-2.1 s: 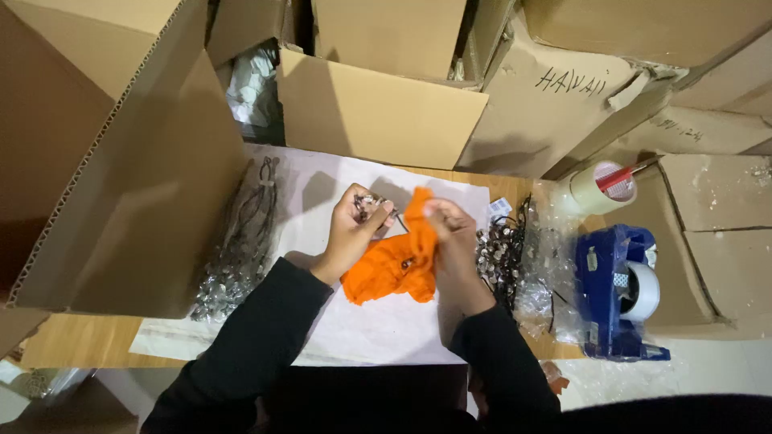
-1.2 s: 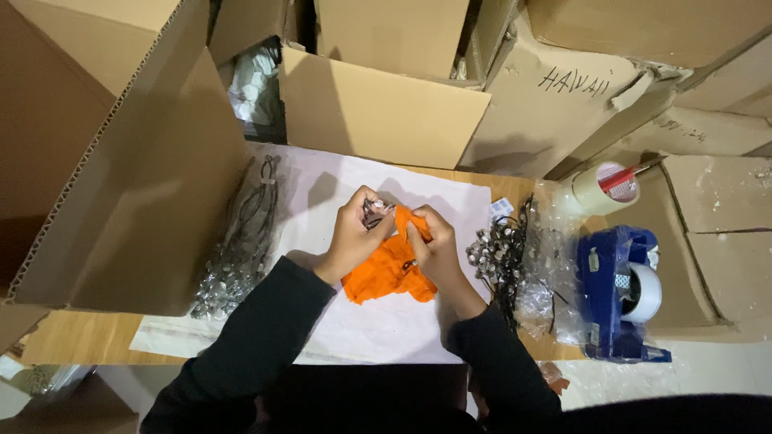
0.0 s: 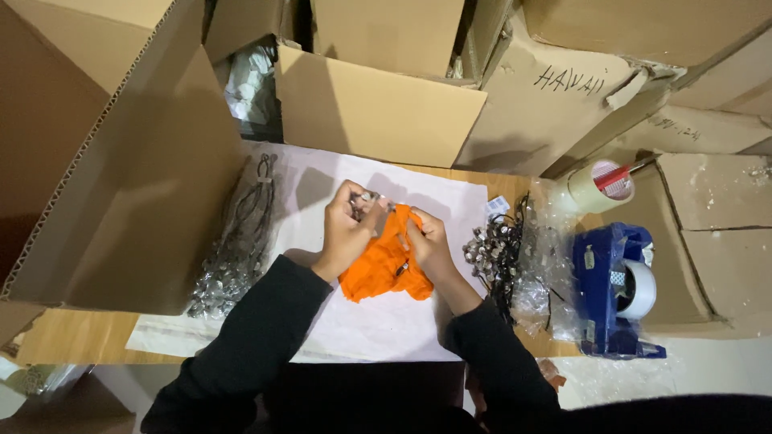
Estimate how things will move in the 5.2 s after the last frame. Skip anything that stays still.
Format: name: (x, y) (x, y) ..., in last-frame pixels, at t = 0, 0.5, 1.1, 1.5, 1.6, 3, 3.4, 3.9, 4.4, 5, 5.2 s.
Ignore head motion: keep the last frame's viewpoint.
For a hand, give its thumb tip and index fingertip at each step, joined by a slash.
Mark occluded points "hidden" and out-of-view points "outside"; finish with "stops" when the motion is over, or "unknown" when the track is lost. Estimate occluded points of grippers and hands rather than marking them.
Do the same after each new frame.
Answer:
black cord necklace with silver beads: (365, 204) (336, 190) (309, 179) (300, 177) (301, 177) (374, 215) (371, 210) (312, 182) (310, 185) (370, 213) (370, 215)
left hand: (381, 202)/(368, 201) (352, 181)/(336, 186) (318, 167)/(306, 176) (310, 163)/(296, 171) (313, 166)/(298, 173) (392, 208)/(373, 215) (389, 202)/(371, 211) (326, 168)/(307, 181) (326, 167)/(312, 181) (389, 207)/(370, 215) (392, 207)/(372, 215)
right hand: (404, 217)/(404, 235) (401, 221)/(399, 239) (399, 230)/(398, 239) (407, 222)/(401, 203) (409, 220)/(404, 199) (410, 212)/(404, 201) (399, 213)/(381, 230) (405, 222)/(397, 247) (400, 219)/(399, 242) (434, 204)/(425, 195) (397, 228)/(389, 223)

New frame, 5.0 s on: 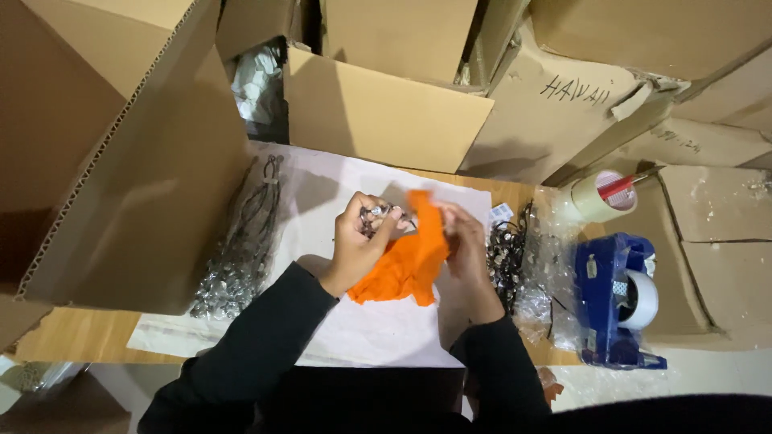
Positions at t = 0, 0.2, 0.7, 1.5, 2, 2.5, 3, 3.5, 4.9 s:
orange cloth: (401, 263) (395, 267) (390, 271) stops
black cord necklace with silver beads: (378, 218) (378, 221) (349, 204) (317, 186) (355, 201) (361, 203) (369, 204) (385, 209) (388, 216)
left hand: (397, 213)/(378, 220) (401, 213)/(380, 220) (368, 190)/(350, 205) (328, 170)/(310, 180) (374, 192)/(351, 195) (372, 195)/(354, 200) (384, 199)/(368, 202) (405, 228)/(380, 205) (403, 229)/(384, 214)
right hand: (442, 211)/(433, 202) (404, 234)/(397, 229) (403, 235)/(405, 249) (390, 239)/(393, 226) (377, 252)/(387, 224) (398, 230)/(395, 231) (390, 240)/(400, 233) (410, 223)/(427, 214) (415, 222)/(431, 228)

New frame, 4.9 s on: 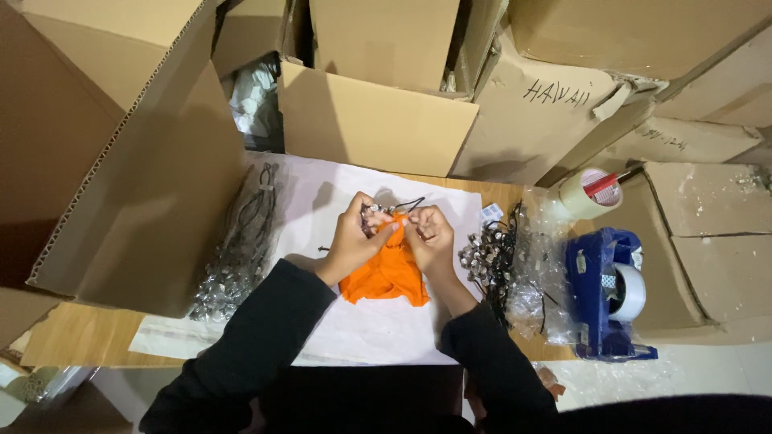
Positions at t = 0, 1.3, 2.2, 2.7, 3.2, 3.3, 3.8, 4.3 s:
orange cloth: (385, 266) (385, 266) (372, 274) (366, 274) (399, 257) (404, 256) (402, 263) (402, 263)
black cord necklace with silver beads: (381, 215) (378, 202) (360, 204) (359, 208) (363, 213) (365, 216) (389, 218) (393, 215)
left hand: (395, 226)/(376, 212) (383, 211)/(369, 206) (357, 191)/(363, 185) (357, 197)/(363, 191) (358, 194)/(355, 197) (362, 196)/(359, 205) (369, 208)/(366, 205) (412, 238)/(405, 216)
right hand: (407, 220)/(422, 225) (450, 206)/(446, 193) (361, 263)/(349, 244) (365, 259)/(362, 257) (402, 232)/(410, 230) (409, 226)/(420, 231) (439, 208)/(414, 219) (428, 218)/(396, 204)

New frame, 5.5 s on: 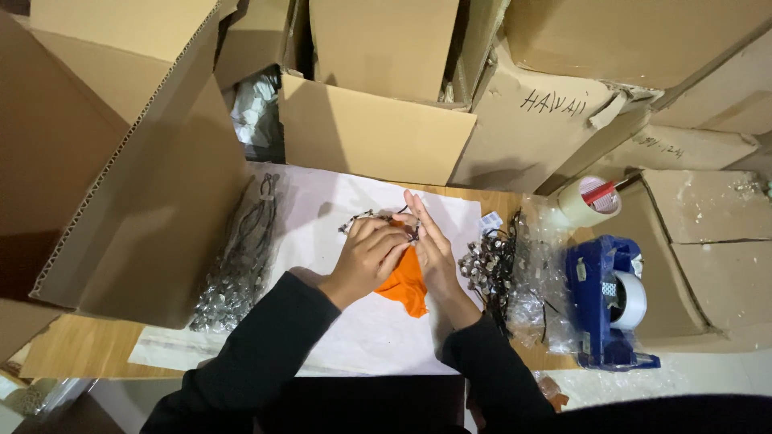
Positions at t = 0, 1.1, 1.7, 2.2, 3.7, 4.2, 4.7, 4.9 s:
left hand: (406, 243)/(407, 244) (402, 236)/(397, 230) (396, 234)/(393, 228) (396, 236)/(395, 229) (396, 230)/(401, 226) (396, 227)/(402, 222) (407, 248)/(395, 216) (397, 239)/(395, 238)
right hand: (420, 229)/(416, 197) (410, 228)/(423, 201) (409, 225)/(419, 202) (408, 225)/(417, 202) (406, 229)/(402, 223) (405, 228)/(403, 221) (413, 222)/(407, 218) (404, 208)/(399, 203)

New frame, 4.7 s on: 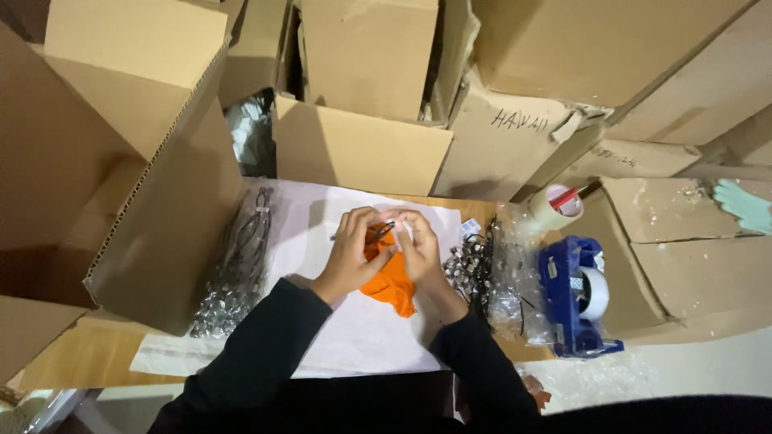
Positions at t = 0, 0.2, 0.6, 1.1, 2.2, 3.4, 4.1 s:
black cord necklace with silver beads: (381, 229) (382, 222) (399, 235) (394, 254) (411, 229) (406, 235) (424, 231)
clear plastic sleeve: hidden hidden hidden hidden hidden (431, 218) (386, 183)
left hand: (395, 247)/(383, 218) (385, 240)/(383, 240) (383, 245)/(385, 244) (383, 254)/(385, 248) (496, 316)/(510, 293) (439, 201)/(433, 200) (348, 184)/(320, 182)
right hand: (399, 224)/(394, 221) (391, 211)/(386, 206) (454, 193)/(451, 189) (388, 274)/(387, 228) (414, 250)/(406, 238) (396, 232)/(393, 246) (439, 211)/(423, 224)

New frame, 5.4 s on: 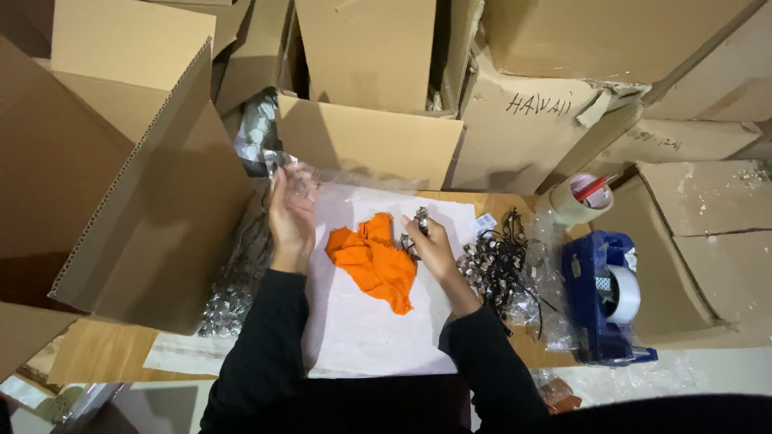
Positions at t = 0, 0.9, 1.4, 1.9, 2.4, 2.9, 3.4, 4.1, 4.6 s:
black cord necklace with silver beads: (416, 233) (424, 229) (425, 256) (415, 256) (417, 252) (414, 242) (421, 243) (409, 225) (387, 224)
clear plastic sleeve: (338, 177) (358, 193) (369, 213) (371, 218) (377, 222) (383, 222) (390, 233) (375, 228) (362, 230)
left hand: (281, 170)/(294, 168) (343, 190)/(336, 196) (395, 225)/(397, 230) (394, 228)/(395, 231) (402, 230)/(401, 232) (395, 225)/(391, 234) (407, 242)/(416, 215) (395, 231)/(397, 232) (377, 223)/(380, 222)
right hand: (406, 218)/(412, 233) (437, 210)/(425, 230) (432, 243)/(427, 268) (414, 242)/(420, 271) (412, 237)/(421, 259) (415, 230)/(409, 218) (418, 230)/(413, 226) (400, 230)/(397, 214) (380, 223)/(377, 212)

